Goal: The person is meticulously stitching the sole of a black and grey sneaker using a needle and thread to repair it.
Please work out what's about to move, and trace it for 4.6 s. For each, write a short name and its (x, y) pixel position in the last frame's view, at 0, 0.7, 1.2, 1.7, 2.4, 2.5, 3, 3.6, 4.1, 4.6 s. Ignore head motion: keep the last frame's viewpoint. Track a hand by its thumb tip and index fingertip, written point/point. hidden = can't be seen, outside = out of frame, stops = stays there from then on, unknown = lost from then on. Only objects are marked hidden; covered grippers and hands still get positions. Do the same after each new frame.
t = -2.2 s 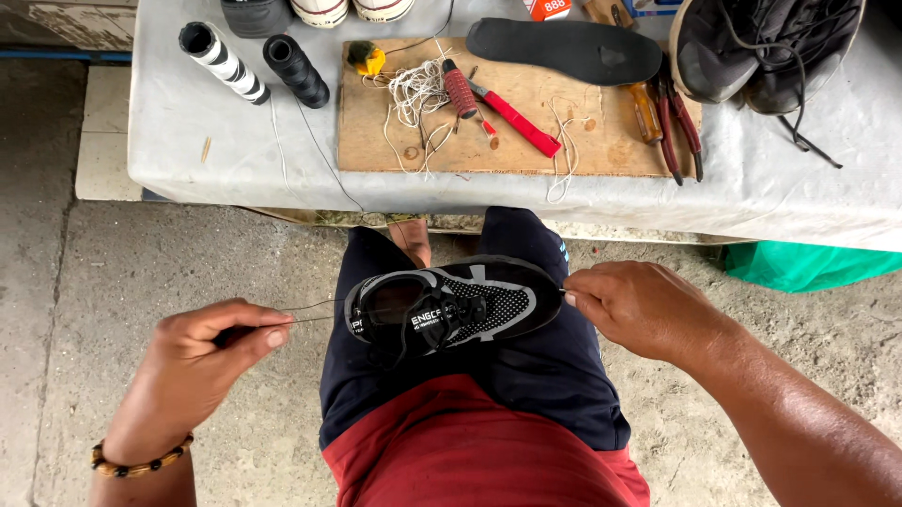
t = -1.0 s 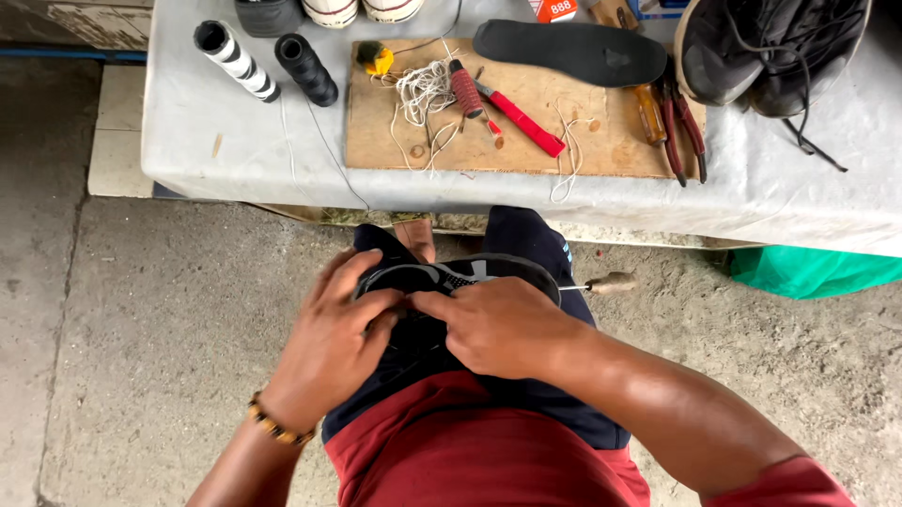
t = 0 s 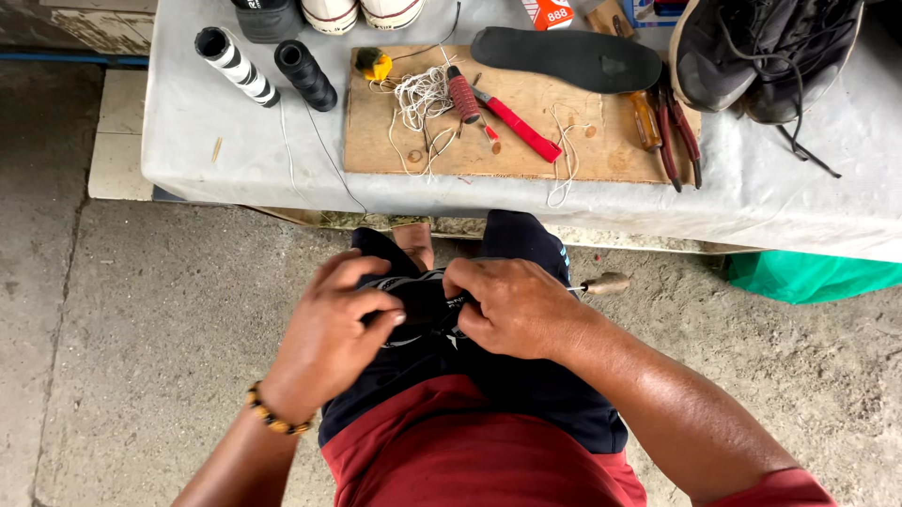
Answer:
black and grey sneaker: (434, 303) (430, 305) (427, 311) (444, 330) (459, 318) (458, 318) (452, 324) (458, 292) stops
wooden-handled stitching awl: (600, 286) (600, 286) (600, 286) (600, 286) (590, 330) (584, 331) (557, 319) (565, 276) (591, 297) (569, 272)
black stitching thread: hidden hidden hidden hidden hidden hidden hidden hidden (567, 268) (582, 222)
left hand: (395, 316)/(397, 310) (366, 359)/(375, 349) (431, 328)/(423, 333) (452, 302)/(449, 306) (432, 338)/(433, 341) (432, 341)/(433, 344) (426, 333)/(430, 336) (419, 329)/(425, 331) (425, 312)/(435, 315) (431, 310)/(445, 312)
right hand: (466, 306)/(450, 292) (472, 305)/(455, 294) (448, 324)/(433, 308) (416, 324)/(405, 321) (576, 337)/(561, 323) (578, 332)/(560, 321) (575, 332)/(552, 312) (562, 279)/(566, 275) (568, 284)/(563, 288) (530, 292)/(560, 295)

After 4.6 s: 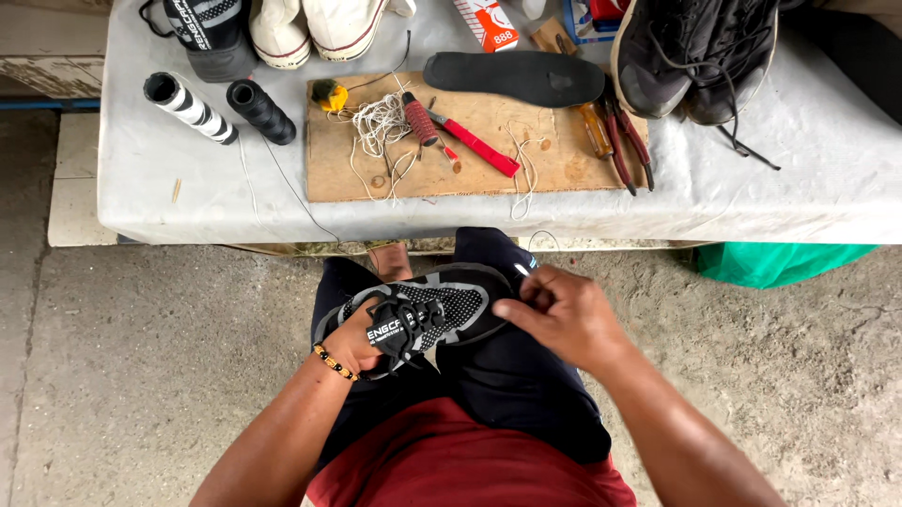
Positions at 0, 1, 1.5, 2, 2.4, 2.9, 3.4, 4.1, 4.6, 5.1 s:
wooden-handled stitching awl: (536, 286) (537, 288) (586, 280) (557, 283) (549, 284) (543, 278) (576, 272) (554, 281) (540, 286) (593, 326)
black stitching thread: (543, 237) (534, 270) (530, 287) (528, 289) (527, 285) (524, 281) (529, 287) (563, 262) (556, 300) (546, 351)
left hand: (405, 336)/(419, 336) (355, 352)/(359, 325) (365, 344)/(373, 319) (372, 346)/(382, 328) (372, 346)/(380, 330) (374, 346)/(382, 331) (370, 348)/(382, 332) (352, 353)/(350, 347) (341, 358)/(333, 300) (331, 342)/(342, 342)
right hand: (500, 309)/(529, 309) (497, 305)/(527, 307) (549, 282)/(548, 268) (558, 290)/(545, 292) (557, 286)/(537, 281) (554, 282)/(542, 269) (550, 288)/(550, 296) (852, 202)/(830, 247) (527, 294)/(511, 277) (604, 273)/(595, 299)

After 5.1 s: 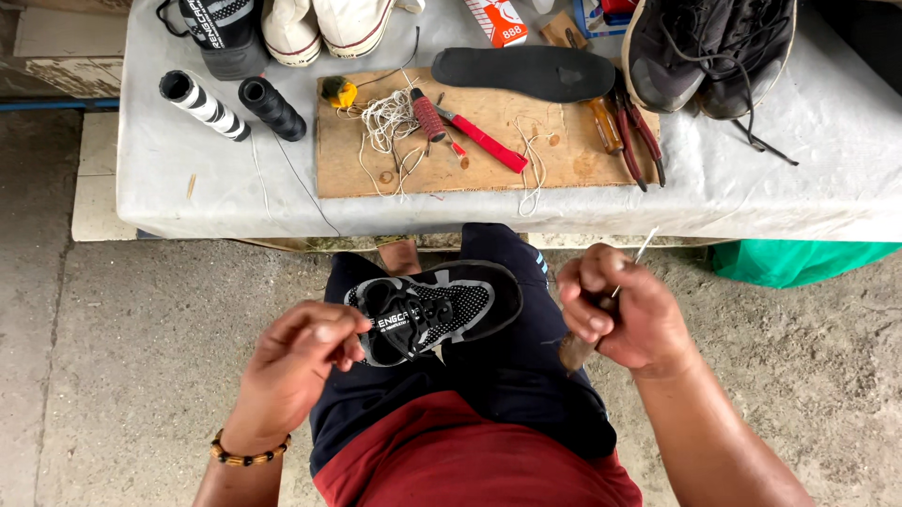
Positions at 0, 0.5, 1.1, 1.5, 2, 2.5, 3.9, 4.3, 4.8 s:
black and grey sneaker: (433, 310) (434, 309) (426, 310) (430, 311) (432, 309) (422, 316) (425, 322) stops
wooden-handled stitching awl: (598, 315) (539, 283) (525, 282) (603, 261) (549, 296) (560, 304) (525, 318) (512, 318) (512, 309)
left hand: (337, 329)/(348, 329) (371, 331)/(347, 340) (329, 321)/(300, 345) (347, 324)/(336, 315) (427, 275)/(450, 289) (428, 287)/(448, 291) (433, 292)/(458, 299) (439, 313)/(462, 309) (448, 305)/(466, 304)
right hand: (609, 262)/(600, 289) (505, 295)/(538, 286) (506, 287)/(529, 296) (562, 257)/(564, 258) (519, 294)/(513, 273) (556, 273)/(544, 266) (562, 335)/(527, 313) (559, 334)/(516, 310) (547, 307)/(515, 298)

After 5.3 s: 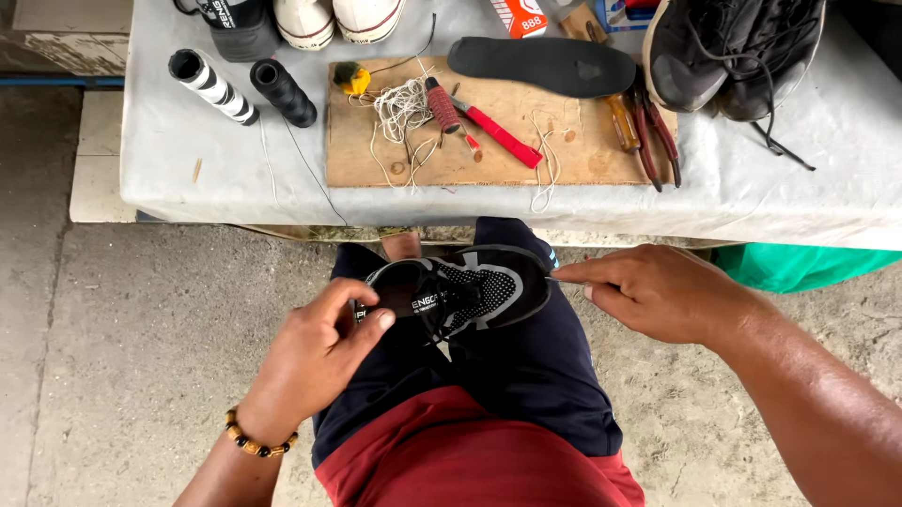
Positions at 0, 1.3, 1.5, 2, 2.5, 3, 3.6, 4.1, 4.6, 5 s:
black and grey sneaker: (454, 293) (457, 292) (455, 292) (453, 300) (448, 310) stops
wooden-handled stitching awl: (557, 279) (559, 282) (559, 282) (553, 283) (541, 280) (542, 285) (536, 288) (555, 282) (591, 319) (551, 285)
left hand: (388, 320)/(376, 308) (409, 311)/(417, 293) (424, 294)/(435, 288) (438, 303)/(442, 315) (459, 286)/(452, 297) (469, 279)/(458, 282) (471, 299)/(456, 294) (464, 328)/(447, 317) (454, 318)/(439, 312) (403, 324)/(396, 334)
right hand: (594, 290)/(554, 277) (586, 288)/(555, 273) (587, 288)/(556, 273) (583, 288)/(549, 276) (572, 285)/(538, 272) (567, 285)/(554, 291) (560, 284)/(546, 287) (536, 289)/(573, 287) (567, 282)/(563, 308) (520, 308)/(556, 313)

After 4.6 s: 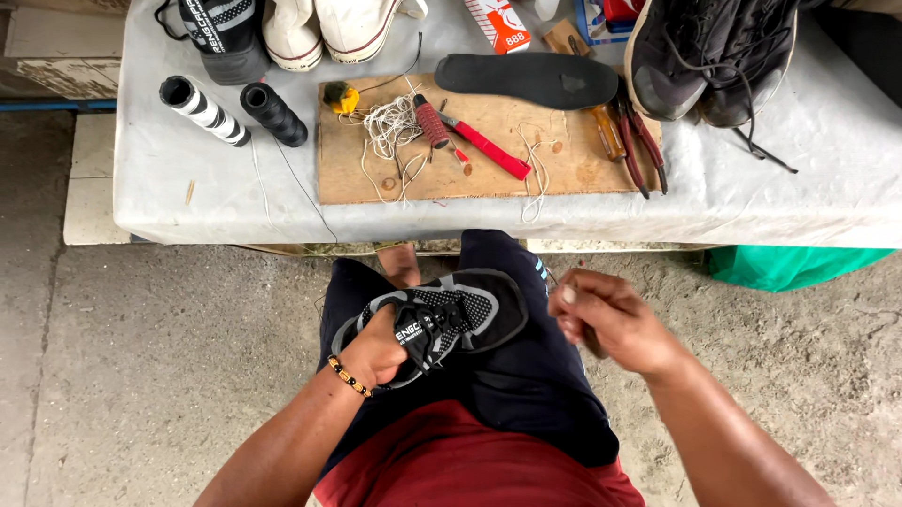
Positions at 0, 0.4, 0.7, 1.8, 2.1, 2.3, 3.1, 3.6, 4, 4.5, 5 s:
black and grey sneaker: (437, 323) (444, 322) (431, 320) (444, 315) (444, 316) (442, 315) (441, 317) (442, 318) (452, 325) (461, 320) (451, 318)
wooden-handled stitching awl: (586, 327) (545, 294) (550, 294) (590, 309) (580, 306) (562, 290) (556, 287) (584, 302) (721, 299) (697, 327) (552, 279)
black stitching thread: hidden hidden hidden hidden (542, 292) (534, 288) (536, 285) (568, 282) (607, 278) (580, 293) hidden
left hand: (451, 330)/(436, 325) (401, 338)/(394, 349) (293, 328)/(288, 321) (404, 344)/(400, 303) (396, 349)/(396, 339) (400, 349)/(390, 348) (381, 352)/(374, 354) (371, 351)/(363, 365) (323, 357)/(319, 380) (422, 361)/(427, 323) (416, 359)/(417, 335)
right hand: (561, 291)/(558, 317) (516, 318)/(551, 322) (510, 307)/(545, 311) (572, 311)/(559, 306) (566, 308)/(555, 304) (563, 298)/(548, 292) (575, 293)/(553, 282) (587, 306)/(570, 305) (754, 292)/(717, 273) (715, 296)/(724, 227) (548, 295)/(552, 311)

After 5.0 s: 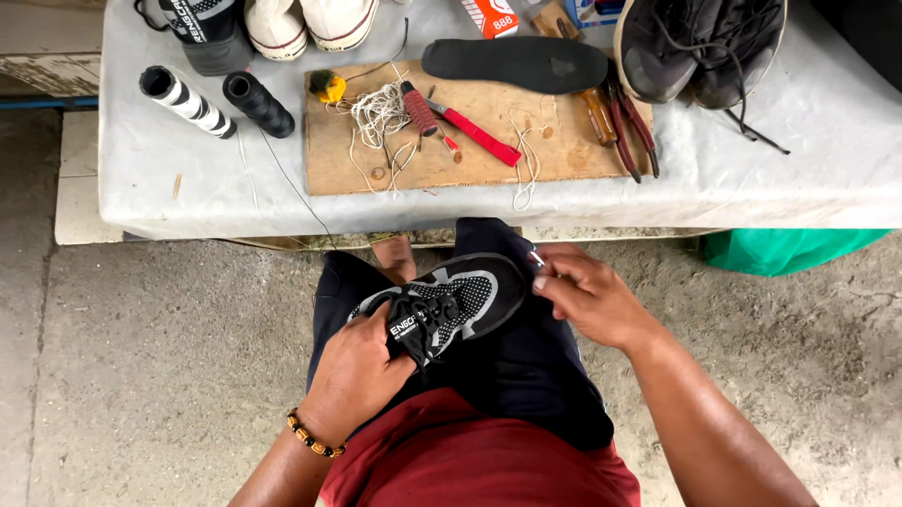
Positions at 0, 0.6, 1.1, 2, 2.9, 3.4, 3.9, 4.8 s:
black and grey sneaker: (441, 307) (440, 309) (435, 311) (437, 311) (414, 354) (424, 346) (420, 314) (422, 321)
wooden-handled stitching awl: (541, 266) (538, 274) (526, 269) (545, 268) (515, 311) (525, 311) (521, 281) (534, 316)
left hand: (407, 349)/(407, 325) (397, 342)/(391, 329) (368, 326)/(329, 361) (403, 281)/(441, 291) (451, 337)/(466, 324) (461, 327)/(472, 317) (428, 295)/(450, 287) (428, 299)/(450, 303)
right hand: (538, 282)/(543, 298) (512, 293)/(531, 267) (508, 287)/(539, 286) (538, 281)/(533, 259) (507, 312)/(492, 294) (514, 313)/(501, 295) (506, 289)/(493, 262) (550, 332)/(526, 301)

